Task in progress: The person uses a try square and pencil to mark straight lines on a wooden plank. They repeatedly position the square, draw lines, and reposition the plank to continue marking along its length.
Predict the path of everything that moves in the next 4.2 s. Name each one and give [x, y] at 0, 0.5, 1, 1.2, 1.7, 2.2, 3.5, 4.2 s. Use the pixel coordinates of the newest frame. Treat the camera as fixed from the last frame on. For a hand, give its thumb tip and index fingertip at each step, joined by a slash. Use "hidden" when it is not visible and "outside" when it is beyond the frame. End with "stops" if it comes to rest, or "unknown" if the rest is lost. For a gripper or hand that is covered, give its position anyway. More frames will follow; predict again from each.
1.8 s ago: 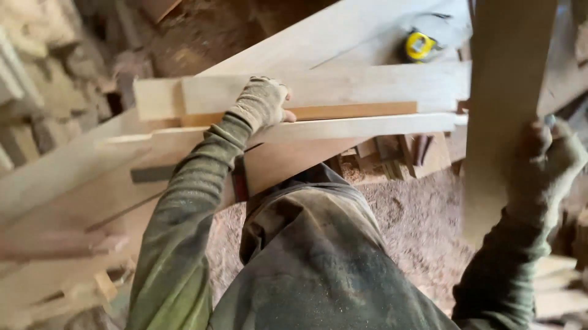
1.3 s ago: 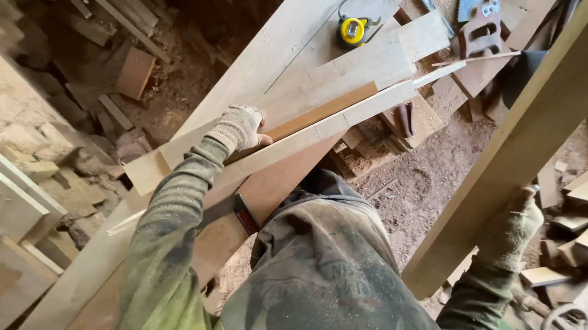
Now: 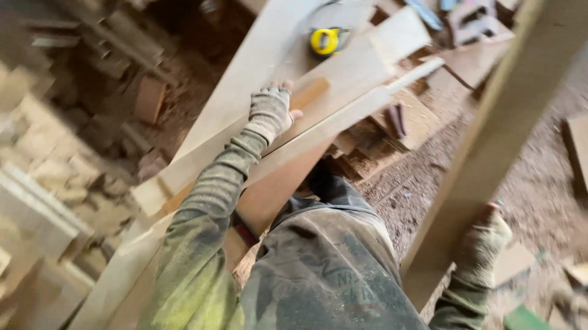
thin orange-brown wooden strip: [243, 147] [237, 105] [66, 297] [56, 323] [68, 325] [88, 319] stops
long pale plank with notched ends: [489, 138] [407, 114] [321, 132] [293, 138] [246, 201] [260, 182] [250, 132] [254, 122]
pale plank with flat tenons: [283, 158] [283, 158] [283, 158] [283, 158] [283, 158] [283, 158] [283, 158] [193, 260]
teal marking pencil: [499, 204] hidden hidden hidden [250, 270] [263, 238] hidden hidden
left hand: [302, 114]/[290, 83] [276, 76]/[276, 67] [102, 256]/[108, 238] [78, 289]/[64, 279] [88, 305]/[88, 299] [110, 296]/[96, 292] outside outside
right hand: [490, 205]/[470, 225] [347, 129]/[362, 146] unknown

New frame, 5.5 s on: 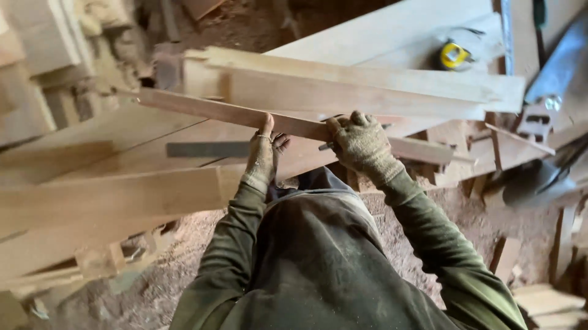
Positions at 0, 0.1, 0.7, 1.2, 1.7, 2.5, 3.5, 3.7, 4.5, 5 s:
pale plank with flat tenons: [101, 202] [101, 202] [101, 202] [101, 202] [127, 194] [104, 195] [225, 163] stops
reddish-brown plank with tenons: [299, 127] [329, 121] [371, 93] [360, 96] [350, 97] [350, 97] [350, 97] [350, 97] [355, 95] [355, 95]
metal try square with red handle: [237, 149] [237, 149] [237, 149] [237, 149] [237, 149] [262, 143] [500, 193] [462, 186] [535, 178] [528, 165]
teal marking pencil: [347, 139] [369, 130] [411, 111] [440, 153] [328, 152] hidden hidden [505, 189] [575, 141] [553, 114]
left hand: [268, 115]/[274, 124] [288, 106]/[294, 119] [325, 103]/[341, 64] [317, 111]/[334, 60] [245, 154]/[241, 150] [233, 150]/[225, 137] [427, 161]/[449, 146] [454, 145]/[477, 134] [371, 113]/[370, 64] [369, 115]/[372, 70]
right hand: [332, 148]/[332, 127] [353, 144]/[356, 125] [395, 115]/[402, 95] [432, 147]/[440, 138] [322, 156]/[324, 146] [287, 153]/[300, 144] [464, 147]/[482, 142] [492, 176]/[484, 171] [544, 136]/[542, 124] [521, 116]/[516, 116]

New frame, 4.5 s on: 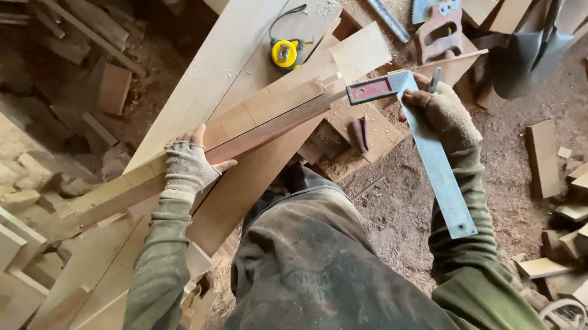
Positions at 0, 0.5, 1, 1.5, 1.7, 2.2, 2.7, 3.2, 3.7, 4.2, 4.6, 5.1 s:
reddish-brown plank with tenons: [207, 159] [208, 158] [209, 156] [211, 155] [211, 155] [213, 156] [214, 156] [204, 157] [200, 157] [219, 153] [214, 156] [213, 157]
metal try square with red handle: [425, 136] [417, 119] [415, 110] [410, 110] [412, 109] [411, 107] [409, 111] [365, 114] [243, 135] [270, 124] [265, 128] [245, 139]
teal marking pencil: [434, 84] [404, 61] [406, 58] [403, 59] [407, 58] [405, 58] [406, 63] [391, 135] [277, 171] [308, 166] [299, 171] [275, 176]
left hand: [232, 165]/[200, 125] [234, 165]/[206, 129] [235, 160]/[206, 126] [236, 156]/[204, 128] [236, 156]/[204, 124] [236, 155]/[204, 125] [237, 157]/[204, 127] [233, 167]/[190, 119] [206, 123]/[186, 109] [212, 180]/[174, 139] [189, 177]/[168, 137] [220, 123]/[196, 101]
right hand: [399, 97]/[397, 80] [373, 82]/[373, 82] [372, 78]/[373, 79] [379, 78]/[377, 80] [381, 76]/[381, 78] [380, 77]/[379, 78] [384, 79]/[386, 81] [358, 131]/[350, 129] [256, 173]/[253, 179] [283, 167]/[291, 170] [276, 174]/[285, 177] [246, 179]/[247, 180]

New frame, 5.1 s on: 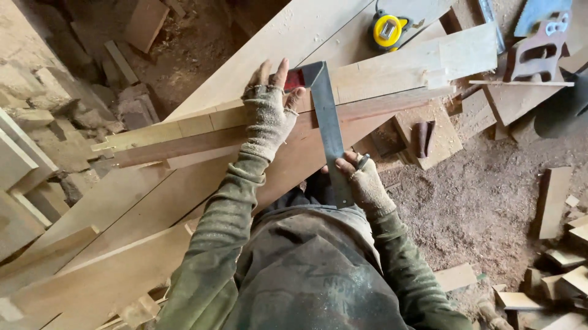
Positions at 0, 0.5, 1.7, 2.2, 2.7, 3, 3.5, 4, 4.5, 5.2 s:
metal try square with red handle: [327, 115] [328, 122] [334, 115] [332, 117] [332, 115] [332, 113] [321, 117] [294, 125] stops
teal marking pencil: [361, 164] [379, 167] [395, 149] [366, 113] [381, 125] [369, 116] [355, 174] [327, 180] [357, 172] [348, 155]
left hand: [304, 90]/[285, 59] [305, 90]/[297, 65] [308, 86]/[305, 62] [308, 87]/[303, 62] [309, 88]/[303, 63] [309, 84]/[302, 63] [297, 85]/[287, 64] [267, 92]/[259, 70] [270, 94]/[264, 72] [271, 93]/[264, 72]
right hand: [327, 159]/[326, 161] [364, 151]/[353, 159] [383, 132]/[371, 120] [354, 94]/[347, 87] [371, 106]/[357, 105] [357, 100]/[347, 99] [332, 160]/[329, 159] [306, 164]/[306, 162] [347, 156]/[340, 148] [341, 141]/[331, 127]

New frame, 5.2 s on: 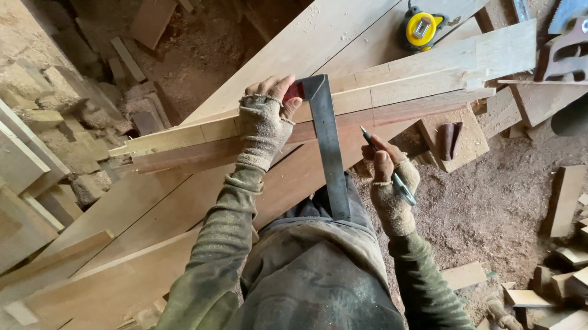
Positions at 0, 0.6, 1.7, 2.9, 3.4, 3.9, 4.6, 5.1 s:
metal try square with red handle: [326, 130] [327, 131] [325, 132] [222, 153] stops
teal marking pencil: [389, 167] [380, 161] [361, 134] [262, 207] [263, 205] [265, 204] [267, 205] [258, 210]
left hand: [300, 98]/[293, 76] [301, 99]/[294, 77] [300, 98]/[291, 78] [195, 120]/[179, 100] [204, 123]/[188, 102] stops
right hand: [382, 152]/[370, 136] [370, 144]/[360, 128] [350, 119]/[339, 116] [242, 194]/[243, 185] [238, 192]/[242, 183] [245, 193]/[247, 184] [242, 189]/[247, 181] [248, 193]/[243, 183]

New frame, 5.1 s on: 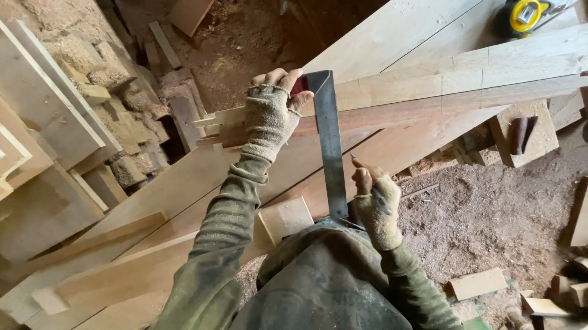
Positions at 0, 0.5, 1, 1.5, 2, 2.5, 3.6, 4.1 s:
metal try square with red handle: [328, 127] [328, 127] [327, 126] [328, 125] [286, 132] stops
teal marking pencil: [372, 185] [363, 125] [373, 147] [371, 171] [321, 189] [325, 190] [330, 189] [324, 138]
left hand: [311, 94]/[300, 70] [310, 91]/[299, 71] [309, 89]/[298, 71] [310, 89]/[299, 72] [263, 96]/[251, 81] [271, 99]/[256, 80] stops
right hand: [363, 167]/[352, 157] [351, 110]/[344, 103] [354, 128]/[346, 128] [351, 157]/[348, 156] [303, 181]/[303, 175] [304, 182]/[305, 177] [309, 182]/[309, 177] [306, 123]/[304, 112]

